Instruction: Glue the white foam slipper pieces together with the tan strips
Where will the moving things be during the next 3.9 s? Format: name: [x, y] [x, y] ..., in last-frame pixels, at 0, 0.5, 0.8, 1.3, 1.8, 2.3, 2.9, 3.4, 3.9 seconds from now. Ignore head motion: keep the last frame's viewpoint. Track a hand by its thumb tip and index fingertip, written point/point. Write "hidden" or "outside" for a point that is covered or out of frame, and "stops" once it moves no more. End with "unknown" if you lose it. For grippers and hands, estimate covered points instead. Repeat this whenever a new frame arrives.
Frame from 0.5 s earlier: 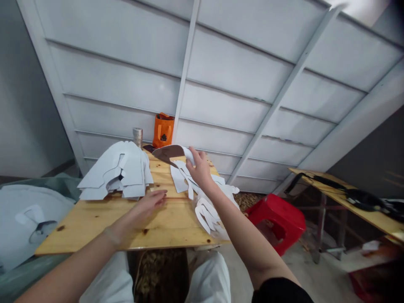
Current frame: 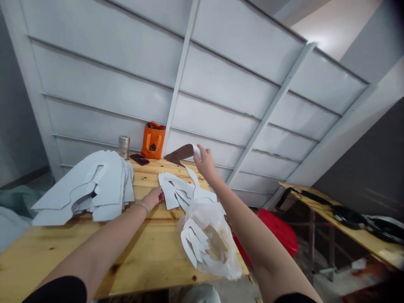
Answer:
white foam slipper piece: [186, 154] [178, 185] [189, 158] [163, 228] [140, 275] [144, 285] [146, 267] stops
stack of white foam slipper pieces: [174, 189] [179, 188] [190, 161] [166, 229] [141, 276] hidden hidden hidden hidden
U-shaped adhesive strip: [193, 241] [193, 241] [193, 241] [193, 241] [193, 241] [193, 233] outside outside outside
left hand: [167, 181]/[169, 183] [180, 179]/[178, 177] [193, 169]/[190, 161] [149, 220]/[148, 203] [129, 240]/[134, 231] [127, 251]/[132, 240] [161, 271]/[160, 266] [153, 298]/[163, 288] outside/[159, 293]
right hand: [194, 155]/[196, 146] [178, 198]/[179, 187] [187, 171]/[191, 162] [184, 235]/[191, 207] [161, 283]/[163, 260] [186, 248]/[188, 249] [163, 298]/[169, 286] [162, 292]/[157, 298] [157, 294]/outside

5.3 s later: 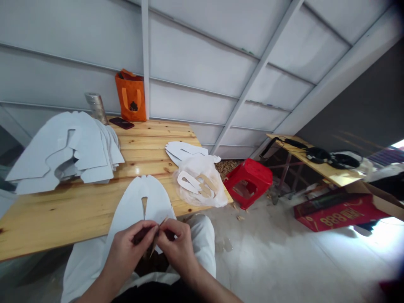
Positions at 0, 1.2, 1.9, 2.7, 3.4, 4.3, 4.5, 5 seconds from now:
U-shaped adhesive strip: [157, 234] [156, 242] [154, 226] [149, 224] [145, 212] [145, 204] stops
left hand: [157, 229]/[157, 228] [143, 220]/[152, 236] [139, 224]/[132, 234] [137, 233]/[139, 211] [141, 211]/[129, 207] [139, 201]/[143, 195] stops
right hand: [160, 232]/[159, 242] [165, 226]/[165, 234] [174, 215]/[173, 222] [158, 226]/[164, 228] [154, 213]/[162, 205] [152, 202]/[150, 199] stops

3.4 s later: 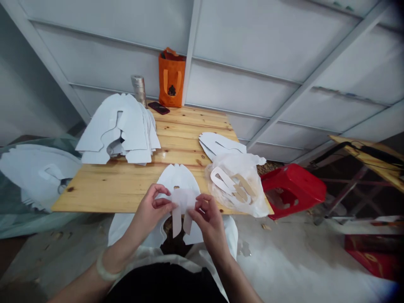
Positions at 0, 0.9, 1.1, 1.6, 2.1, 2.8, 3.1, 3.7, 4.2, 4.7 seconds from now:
U-shaped adhesive strip: [182, 206] [178, 195] [177, 196] [177, 196] [177, 196] [178, 199] [177, 198] [176, 197] [177, 199] [179, 195]
left hand: [176, 203]/[165, 195] [172, 189]/[175, 184] [171, 190]/[175, 184] [171, 190]/[175, 185] [171, 191]/[174, 186] [177, 183]/[181, 188] [178, 184]/[182, 187] [177, 184]/[183, 190] [181, 189]/[183, 189] [182, 188]/[183, 189]
right hand: [190, 209]/[197, 201] [184, 193]/[181, 189] [184, 194]/[181, 189] [183, 195]/[181, 189] [183, 194]/[180, 189] [183, 194]/[180, 188] [183, 193]/[180, 189] [188, 201]/[177, 194] [186, 200]/[177, 196] [180, 200]/[175, 195]

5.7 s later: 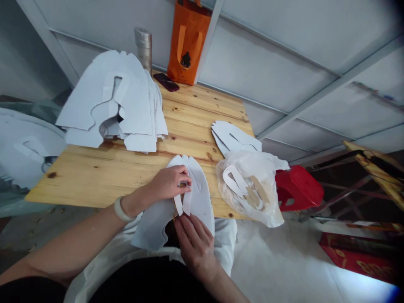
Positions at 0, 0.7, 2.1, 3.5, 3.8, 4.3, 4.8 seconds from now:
left hand: [189, 188]/[190, 185] [189, 187]/[190, 186] [188, 187]/[190, 186] [189, 197]/[188, 187] [187, 204]/[189, 185] stops
right hand: [184, 233]/[174, 221] [192, 209]/[185, 208] [194, 208]/[183, 206] [188, 237]/[176, 231] [182, 241]/[173, 237] [190, 226]/[183, 221] [181, 247]/[173, 239]

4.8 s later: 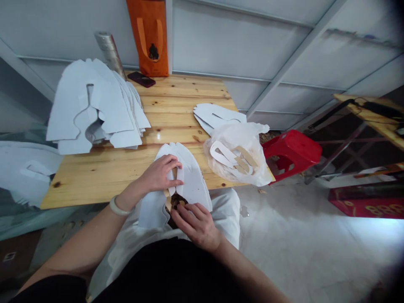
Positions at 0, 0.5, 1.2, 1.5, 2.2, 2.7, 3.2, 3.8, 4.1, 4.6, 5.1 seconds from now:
U-shaped adhesive strip: [175, 183] [175, 181] [175, 174] [174, 172] [175, 171] [175, 175] stops
left hand: [183, 183]/[182, 170] [183, 187]/[181, 169] [163, 172]/[167, 168] [164, 173]/[169, 174] [164, 176]/[172, 176] [163, 179]/[170, 180] [164, 186]/[171, 182] [165, 186]/[171, 184] [167, 190]/[173, 189] stops
right hand: [181, 217]/[171, 212] [182, 216]/[186, 222] [179, 192]/[175, 187] [177, 190]/[170, 189] [171, 195]/[163, 192] [174, 200]/[172, 194] [177, 190]/[175, 190] [179, 211]/[174, 217] [179, 218]/[172, 222] [180, 226]/[175, 231] [181, 231]/[178, 236]

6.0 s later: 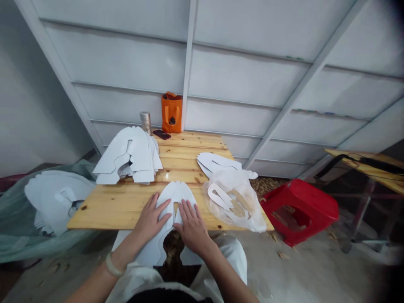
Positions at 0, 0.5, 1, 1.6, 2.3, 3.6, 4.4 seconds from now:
white foam slipper piece: [173, 219] [164, 208] [126, 152] [131, 153] stops
U-shaped adhesive strip: [175, 208] [170, 194] [134, 148] [138, 149] stops
U-shaped adhesive strip: [220, 195] [220, 195] [220, 195] [218, 195] [234, 192] [188, 233] [188, 235]
left hand: [169, 214]/[170, 201] [153, 182]/[158, 178] [130, 147]/[132, 145] [169, 224]/[175, 215] [177, 215]/[181, 206] [182, 236]/[189, 230] [180, 240]/[191, 234]
right hand: [174, 224]/[178, 205] [207, 204]/[204, 199] [201, 206]/[198, 203] [218, 205]/[215, 202] [237, 196]/[232, 195] [187, 228]/[186, 241] [190, 235]/[192, 248]

